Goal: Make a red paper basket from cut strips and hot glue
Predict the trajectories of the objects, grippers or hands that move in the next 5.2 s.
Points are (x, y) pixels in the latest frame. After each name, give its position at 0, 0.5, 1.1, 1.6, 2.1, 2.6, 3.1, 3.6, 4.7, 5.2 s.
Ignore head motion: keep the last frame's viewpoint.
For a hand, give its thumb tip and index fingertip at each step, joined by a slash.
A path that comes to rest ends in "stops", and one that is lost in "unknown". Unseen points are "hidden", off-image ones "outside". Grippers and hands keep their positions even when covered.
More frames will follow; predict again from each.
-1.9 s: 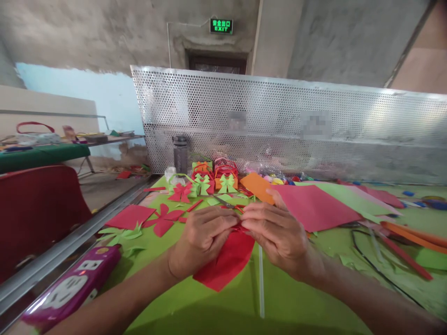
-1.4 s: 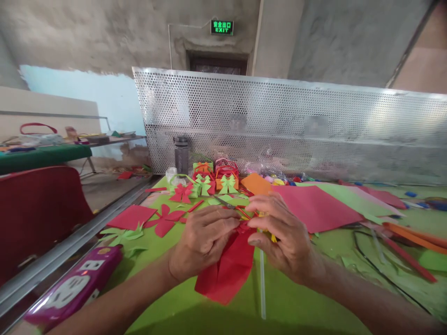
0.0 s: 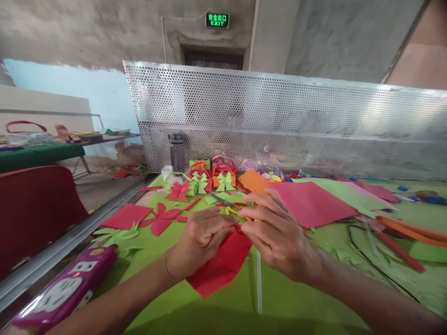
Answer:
red paper basket: (221, 262) (221, 268) (224, 270) (223, 271) (222, 268) (219, 270) (219, 271) (222, 264) (224, 234) (225, 232)
left hand: (235, 227)/(244, 226) (241, 231)/(244, 233) (240, 233)/(241, 234) (242, 237)/(245, 233) (238, 231)/(240, 235) (236, 229)/(241, 236) (234, 226)/(239, 231) (231, 227)/(241, 229) (212, 202)/(216, 206) (208, 201)/(208, 211)
right hand: (250, 226)/(241, 233) (247, 227)/(244, 237) (244, 226)/(236, 234) (244, 225)/(244, 236) (251, 226)/(247, 234) (251, 228)/(247, 237) (241, 234)/(240, 235) (248, 226)/(240, 233) (259, 221)/(246, 227) (263, 218)/(248, 224)

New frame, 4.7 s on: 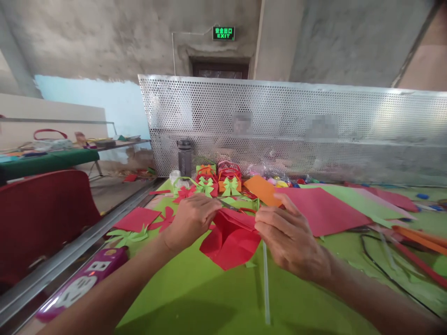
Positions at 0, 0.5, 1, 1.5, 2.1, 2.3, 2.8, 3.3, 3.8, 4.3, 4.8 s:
red paper basket: (230, 239) (231, 237) (231, 252) (233, 253) (232, 258) (232, 257) (233, 242) (240, 201) (238, 202) (241, 198) (227, 225)
left hand: (219, 206)/(223, 210) (215, 205)/(215, 215) (240, 229)/(245, 235) (239, 231)/(243, 242) (240, 234)/(241, 248) (240, 233)/(240, 243) (240, 226)/(242, 234) (230, 210)/(224, 207) (242, 223)/(241, 226) (222, 207)/(227, 210) (209, 221)/(210, 237)
right hand: (266, 227)/(253, 232) (269, 224)/(255, 229) (257, 230)/(253, 240) (258, 231)/(249, 239) (255, 233)/(250, 245) (255, 233)/(250, 243) (253, 227)/(249, 235) (265, 203)/(268, 211) (248, 237)/(242, 237) (250, 240)/(243, 241) (251, 218)/(247, 205)

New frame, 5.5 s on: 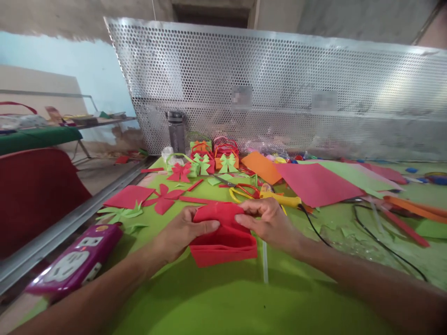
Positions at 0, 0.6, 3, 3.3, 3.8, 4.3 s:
red paper basket: (222, 234) (215, 251) (203, 216) (196, 214) stops
yellow hot glue gun: (275, 197) (275, 197) (258, 197) (249, 213) (246, 219) (243, 225)
left hand: (223, 225)/(224, 219) (219, 238)/(223, 235) (198, 195)/(189, 216) (193, 195)/(185, 215) (193, 196)/(192, 214) (192, 195)/(184, 217)
right hand: (238, 217)/(246, 226) (231, 233)/(237, 242) (251, 215)/(255, 214) (244, 222)/(245, 218) (255, 226)/(254, 231) (261, 225)/(260, 236)

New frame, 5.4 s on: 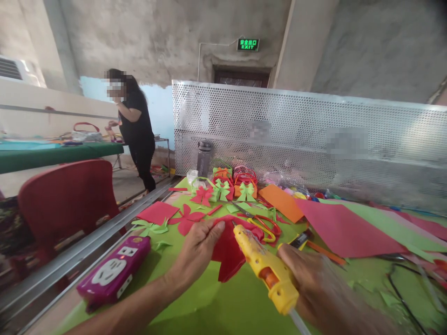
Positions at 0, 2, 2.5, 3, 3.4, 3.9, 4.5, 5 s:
red paper basket: (229, 247) (229, 245) (228, 246) (232, 253) (221, 231) (219, 227) (217, 222) (243, 277)
yellow hot glue gun: (266, 269) (267, 260) (270, 251) (285, 214) (307, 253) (325, 273) stops
long red paper strip: hidden hidden hidden hidden (251, 238) (240, 233) (243, 207) (268, 200)
left hand: (228, 223)/(218, 245) (226, 221)/(217, 243) (227, 220)/(219, 243) (224, 221)/(220, 224) (219, 209)/(215, 210) unknown
right hand: (289, 272)/(286, 281) (291, 272)/(286, 278) (278, 266)/(282, 266) (297, 234)/(291, 209) (316, 265)/(311, 243) (257, 243)/(257, 247) (254, 221)/(251, 219) (262, 232)/(266, 228)

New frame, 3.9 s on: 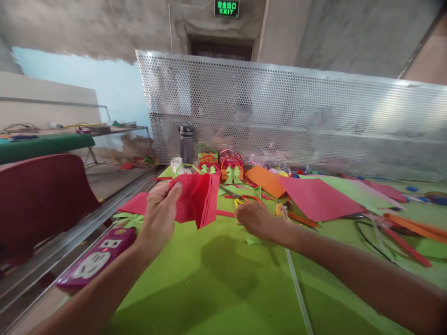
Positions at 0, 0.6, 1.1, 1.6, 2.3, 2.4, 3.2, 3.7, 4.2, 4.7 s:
red paper basket: (203, 210) (200, 205) (227, 251) (228, 254) (225, 248) (225, 248) (230, 253) (230, 255) (229, 255) (227, 264)
long red paper strip: (225, 213) (225, 189) (245, 177) (244, 181) (261, 183) (259, 183) (247, 187) (252, 187) stops
right hand: (243, 220)/(243, 224) (239, 201)/(236, 200) (245, 209)/(248, 206) (243, 213)/(251, 207) (241, 206)/(248, 203) (239, 209)/(247, 205) (232, 213)/(240, 205) (236, 215)/(241, 208) (236, 217)/(242, 207) (235, 220)/(238, 213)

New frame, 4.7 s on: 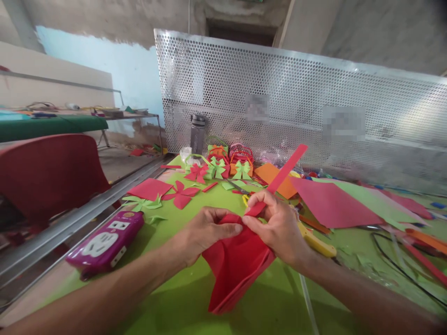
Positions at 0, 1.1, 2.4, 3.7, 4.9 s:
red paper basket: (236, 261) (260, 229) (263, 222) (262, 224) (260, 225)
long red paper strip: (278, 181) (306, 162) (285, 152) (282, 160) (281, 159)
left hand: (248, 230)/(243, 229) (262, 203)/(257, 215) (266, 198)/(258, 202) (265, 200)/(259, 202) (268, 205)/(261, 207)
right hand: (246, 216)/(250, 209) (268, 201)/(263, 169) (269, 186)/(266, 162) (266, 193)/(260, 171) (264, 195)/(261, 167)

